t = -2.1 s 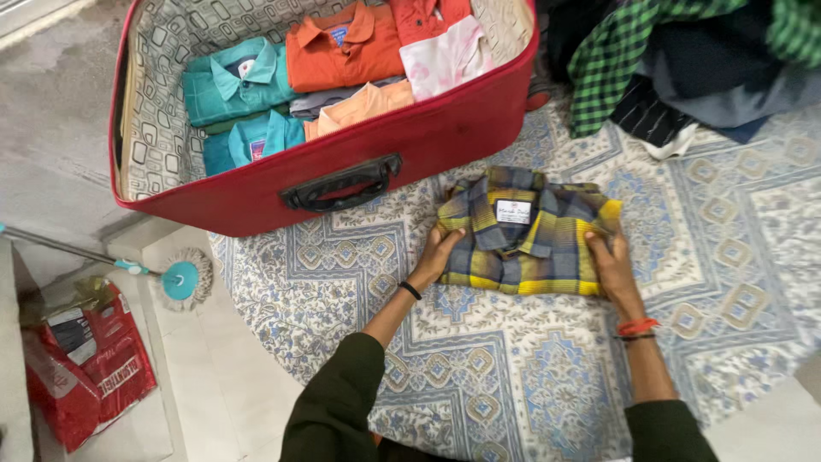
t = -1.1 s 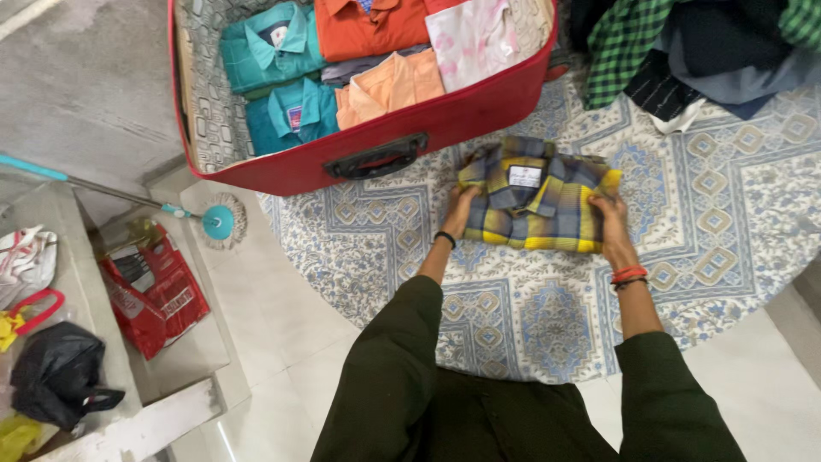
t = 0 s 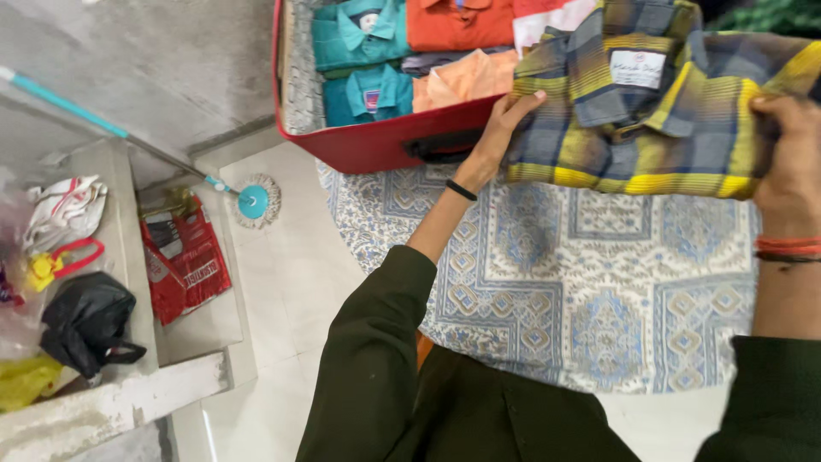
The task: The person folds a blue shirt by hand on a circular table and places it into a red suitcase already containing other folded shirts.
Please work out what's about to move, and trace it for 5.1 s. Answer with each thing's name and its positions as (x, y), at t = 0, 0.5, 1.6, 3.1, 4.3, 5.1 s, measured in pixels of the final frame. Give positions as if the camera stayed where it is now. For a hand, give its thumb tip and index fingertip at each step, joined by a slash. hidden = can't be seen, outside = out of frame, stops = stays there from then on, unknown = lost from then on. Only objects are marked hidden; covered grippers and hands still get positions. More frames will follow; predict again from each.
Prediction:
yellow and grey plaid shirt: (648, 109) (587, 2) (568, 46) (584, 55) (591, 17) (591, 17)
left hand: (540, 95)/(547, 101) outside (513, 74)/(519, 78) (582, 87)/(570, 20) outside (795, 9)/(787, 20)
right hand: (765, 113)/(762, 109) outside (656, 60)/(660, 59) (599, 98)/(586, 23) outside outside

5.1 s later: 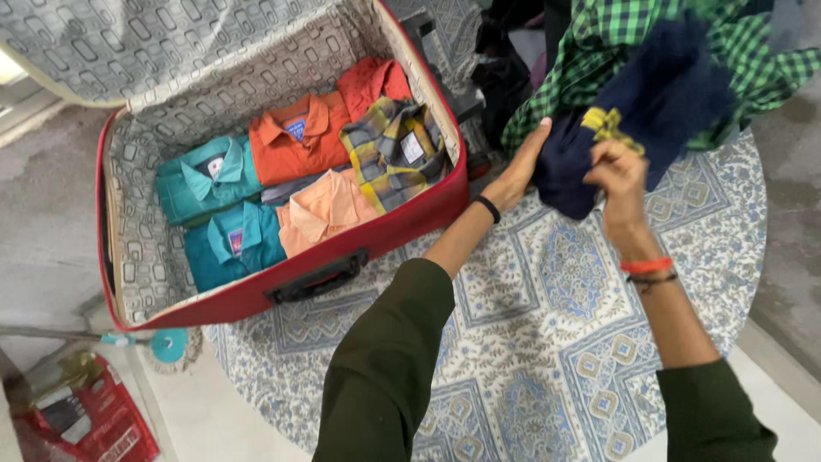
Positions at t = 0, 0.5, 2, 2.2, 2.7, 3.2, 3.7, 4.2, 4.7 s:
navy blue T-shirt: (638, 113) (512, 277) (487, 336) (487, 336) (492, 356) (512, 347) (504, 324) (504, 341) (527, 322)
left hand: (543, 124)/(550, 122) (483, 253)/(501, 242) (381, 328)/(376, 305) (376, 334)/(371, 307) (371, 371)/(354, 342) (433, 326)/(429, 299) (405, 278)/(405, 269) (445, 327)/(442, 312) (516, 390)/(514, 384)
right hand: (588, 173)/(591, 165) (541, 260)/(552, 242) (560, 374)/(562, 338) (576, 366)/(591, 368) (588, 396)/(588, 381) (562, 297)/(569, 292) (579, 242)/(578, 236) (580, 295)/(592, 290) (639, 328)/(633, 332)

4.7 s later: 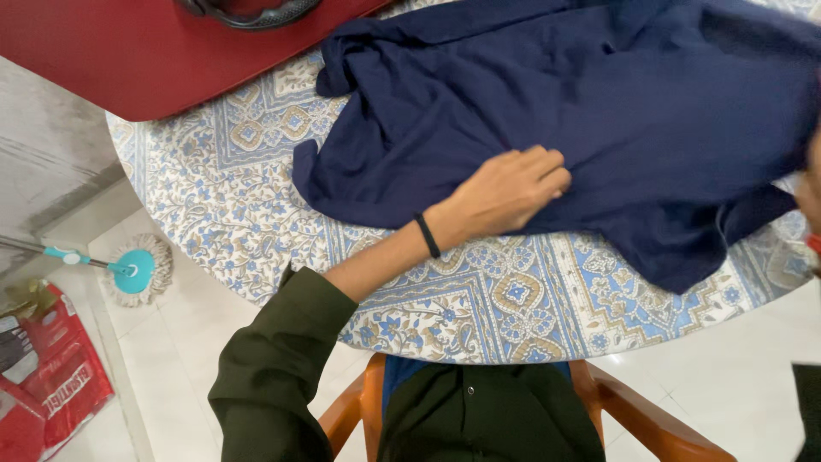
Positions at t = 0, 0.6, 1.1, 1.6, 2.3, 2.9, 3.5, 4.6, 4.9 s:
navy blue T-shirt: (571, 122) (575, 142) (544, 157) (522, 228) (455, 221) (445, 203) (379, 212) (414, 215) (452, 193)
left hand: (560, 194)/(556, 184) (497, 262)/(476, 221) (339, 227)/(354, 215) (340, 277)/(342, 262) (300, 97)/(287, 94) (283, 197)/(280, 216) (265, 302)/(259, 300) (233, 290)/(216, 282) (325, 174)/(311, 160)
right hand: (780, 77)/(758, 104) (729, 235)/(751, 230) (687, 289)/(696, 279) (634, 221)/(625, 207) (393, 78)/(400, 73) (286, 112)/(304, 84) (232, 93)/(228, 89) (325, 89)/(331, 81) (333, 81)/(323, 62)

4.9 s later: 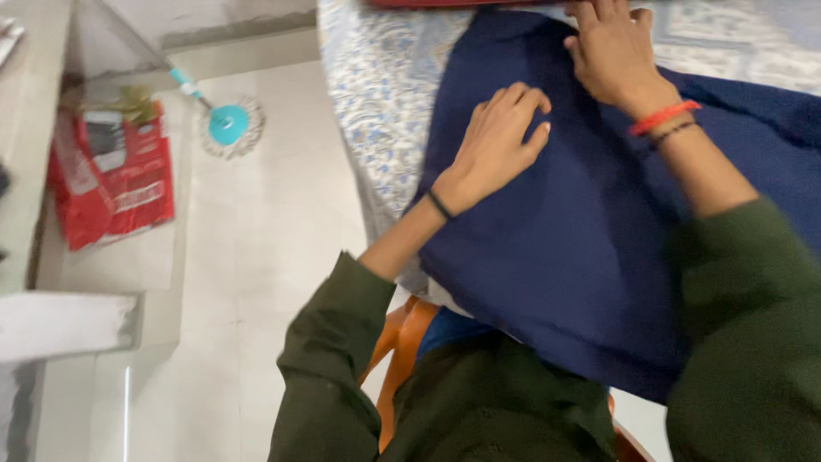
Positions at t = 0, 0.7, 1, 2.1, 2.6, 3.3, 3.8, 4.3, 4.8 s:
navy blue T-shirt: (597, 205) (642, 253) (627, 245) (649, 250) (622, 236) (647, 230) (638, 242) (650, 223) (625, 236)
left hand: (545, 129)/(543, 109) (743, 97)/(758, 87) (770, 53)/(767, 40) outside outside outside outside (820, 65)/(814, 34) (798, 39)/(789, 23)
right hand: (575, 43)/(578, 19) outside outside outside outside outside outside outside outside

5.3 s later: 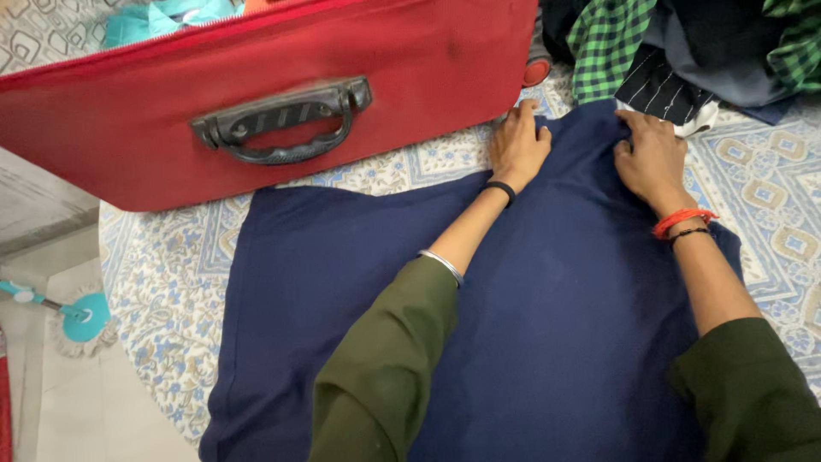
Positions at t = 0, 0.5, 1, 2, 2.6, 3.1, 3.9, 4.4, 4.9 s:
navy blue T-shirt: (494, 314) (501, 301) (498, 288) (497, 284) (488, 278) (490, 276) (492, 275) (497, 279) (498, 285)
left hand: (540, 129)/(534, 105) (540, 132)/(543, 117) (544, 137)/(554, 109) (580, 158)/(573, 128) (567, 143)/(554, 109) (572, 140)/(567, 105) (588, 160)/(584, 122) (588, 158)/(583, 120) (555, 176)/(554, 166)
right hand: (621, 145)/(620, 116) (612, 138)/(615, 122) (618, 133)/(631, 112) (597, 139)/(598, 122) (623, 136)/(639, 108) (645, 132)/(656, 110) (599, 141)/(613, 106) (598, 145)/(611, 120) (616, 141)/(626, 135)

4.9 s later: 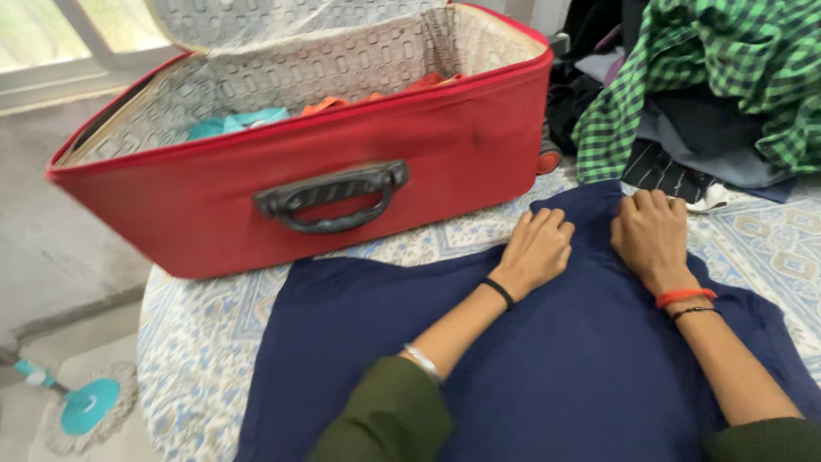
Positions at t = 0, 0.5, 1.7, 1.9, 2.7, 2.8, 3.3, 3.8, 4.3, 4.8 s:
navy blue T-shirt: (520, 353) (494, 376) (509, 435) (517, 439) (516, 427) (521, 423) (495, 417) (512, 446) (500, 429) (493, 417)
left hand: (565, 246)/(564, 236) (379, 298)/(375, 275) outside outside outside outside outside outside outside outside
right hand: (617, 215)/(626, 211) (539, 283)/(540, 252) outside outside outside outside outside outside outside/(658, 458) (647, 436)/(660, 429)

